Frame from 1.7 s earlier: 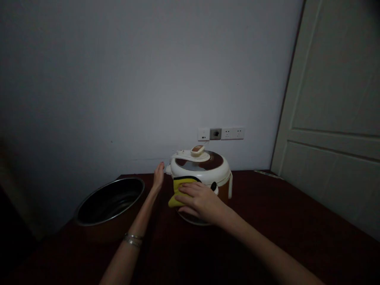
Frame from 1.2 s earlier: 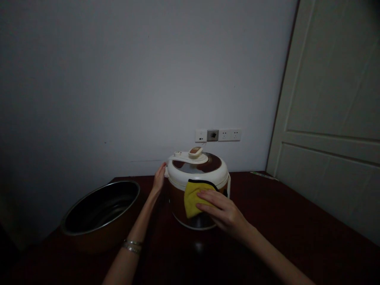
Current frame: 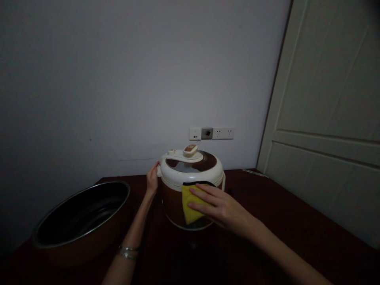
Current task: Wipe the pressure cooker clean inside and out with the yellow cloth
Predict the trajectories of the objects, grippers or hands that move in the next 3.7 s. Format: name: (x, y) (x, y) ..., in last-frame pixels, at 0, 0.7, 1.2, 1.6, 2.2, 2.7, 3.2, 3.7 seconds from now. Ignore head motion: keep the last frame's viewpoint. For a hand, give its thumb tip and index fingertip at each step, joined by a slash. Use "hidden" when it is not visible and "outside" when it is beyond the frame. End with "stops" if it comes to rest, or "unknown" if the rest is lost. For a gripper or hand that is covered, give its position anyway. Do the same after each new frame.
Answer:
yellow cloth with dark backing: (195, 202) (204, 197) (232, 189) (223, 190) (204, 215) (193, 214) (221, 198) (225, 198)
right hand: (204, 208)/(189, 203) (216, 205)/(201, 200) (234, 195)/(233, 181) (219, 201)/(226, 186) (209, 230)/(198, 218) (203, 220)/(191, 217) (226, 206)/(220, 200) (228, 197)/(224, 191)

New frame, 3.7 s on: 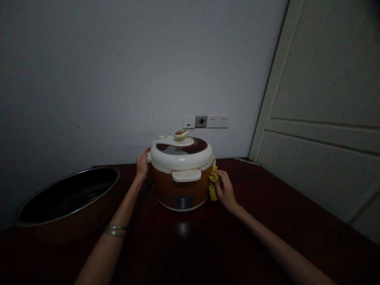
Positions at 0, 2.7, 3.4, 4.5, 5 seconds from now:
yellow cloth with dark backing: (214, 182) (175, 238) (152, 193) (183, 218) (201, 212)
left hand: (147, 154)/(151, 149) (172, 229)/(172, 219) (153, 188)/(152, 187) (177, 212)/(178, 213) (192, 211)/(191, 210)

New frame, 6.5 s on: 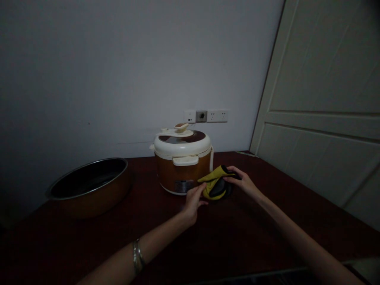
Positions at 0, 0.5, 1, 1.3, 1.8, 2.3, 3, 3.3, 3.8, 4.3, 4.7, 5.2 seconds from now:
yellow cloth with dark backing: (216, 183) (224, 196) (225, 162) (211, 173) (203, 179) (174, 183) (159, 186) (154, 161) (174, 184) (197, 184) (206, 180) (211, 155)
left hand: (206, 185)/(209, 186) (209, 192)/(214, 188) (192, 161)/(191, 158) (186, 167)/(189, 165) (184, 166)/(188, 166) (148, 156)/(157, 159) (123, 161)/(129, 162) (126, 155)/(132, 157) (131, 155)/(138, 157) (156, 152)/(160, 157) (177, 158)/(172, 159) (176, 159)/(173, 161)
right hand: (223, 179)/(224, 172) (243, 189)/(226, 186) (227, 169)/(227, 160) (216, 181)/(208, 172) (202, 183)/(196, 179) (174, 188)/(169, 184) (154, 186)/(153, 188) (153, 168)/(151, 168) (173, 188)/(170, 185) (198, 189)/(194, 186) (211, 187)/(202, 182) (212, 165)/(207, 155)

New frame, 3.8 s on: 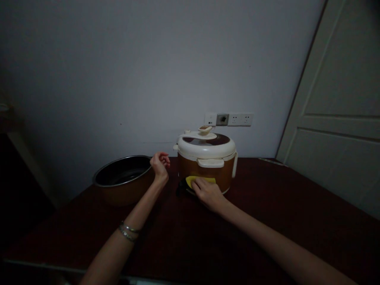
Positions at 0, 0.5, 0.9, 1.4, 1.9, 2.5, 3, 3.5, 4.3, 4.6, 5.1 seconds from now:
yellow cloth with dark backing: (195, 184) (218, 188) (227, 184) (234, 159) (224, 196) (244, 217) (244, 217) (244, 217) hidden hidden hidden
white and brown pressure cooker lid: (206, 143) (206, 143) (206, 143) (206, 143) (206, 143) (206, 143) (204, 144) (205, 142) (206, 115) (205, 113) (203, 110)
left hand: (160, 153)/(165, 155) (183, 151)/(186, 157) (202, 159)/(198, 159) (201, 160)/(199, 161) (201, 159)/(198, 160) (196, 129)/(196, 127) (201, 132)/(206, 127) (202, 129)/(206, 126) (200, 109)/(202, 111) (195, 109)/(197, 110) (188, 91)/(191, 96)
right hand: (197, 188)/(193, 185) (221, 193)/(217, 189) (234, 192)/(225, 186) (236, 169)/(232, 159) (240, 210)/(226, 205) (238, 170)/(232, 169) (205, 132)/(204, 129) (205, 130)/(207, 128) (232, 106)/(228, 98) (229, 103)/(224, 98) (222, 92)/(217, 89)

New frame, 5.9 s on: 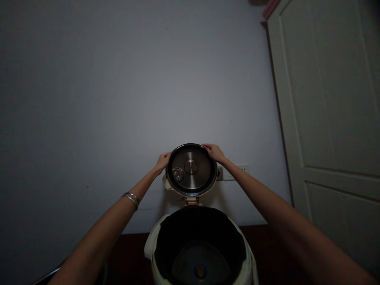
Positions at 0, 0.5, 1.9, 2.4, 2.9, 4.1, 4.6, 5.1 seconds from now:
yellow cloth with dark backing: hidden hidden hidden hidden (304, 251) (185, 160) (198, 165) (197, 179)
left hand: (173, 153)/(176, 156) (174, 153)/(177, 157) (165, 185)/(165, 187) (168, 185)/(168, 181) stops

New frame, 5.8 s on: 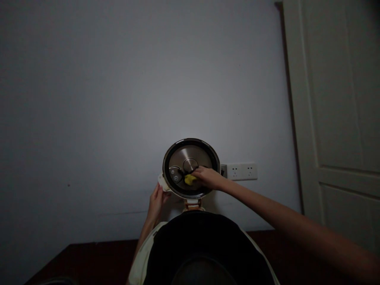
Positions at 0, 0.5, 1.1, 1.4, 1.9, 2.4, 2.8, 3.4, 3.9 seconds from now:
yellow cloth with dark backing: (192, 177) (179, 162) (182, 157) (183, 158) (192, 156) (190, 166) (196, 170) (192, 155) (195, 178)
right hand: (197, 179)/(191, 176) (173, 169)/(172, 165) (180, 166)/(175, 162) (181, 167)/(176, 162) (190, 164)/(185, 158) (192, 174)/(183, 168) (196, 179)/(188, 174) (192, 162)/(186, 154) (197, 190)/(187, 183)

